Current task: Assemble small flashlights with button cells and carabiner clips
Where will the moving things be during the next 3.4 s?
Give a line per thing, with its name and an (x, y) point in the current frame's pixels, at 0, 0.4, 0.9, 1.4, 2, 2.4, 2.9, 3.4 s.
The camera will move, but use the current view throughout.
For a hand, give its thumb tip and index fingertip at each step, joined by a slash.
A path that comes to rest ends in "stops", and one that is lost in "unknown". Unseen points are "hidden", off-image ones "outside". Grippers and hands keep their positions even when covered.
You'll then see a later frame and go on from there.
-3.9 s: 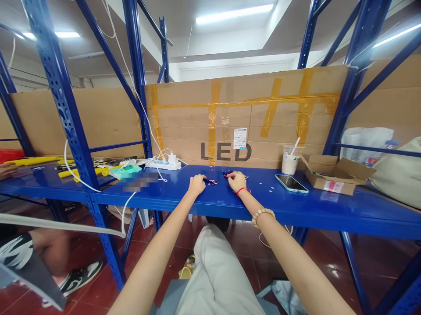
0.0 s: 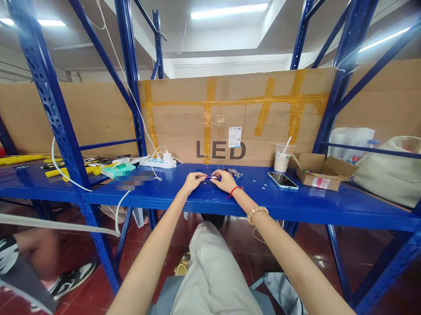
left hand: (207, 176)/(209, 176) (211, 181)/(211, 179) (196, 166)/(201, 170) (192, 164)/(206, 167) (196, 165)/(207, 164) (198, 166)/(210, 167) stops
right hand: (211, 179)/(211, 176) (210, 177)/(211, 185) (210, 175)/(210, 181) (210, 177)/(213, 185) (210, 179)/(209, 180) stops

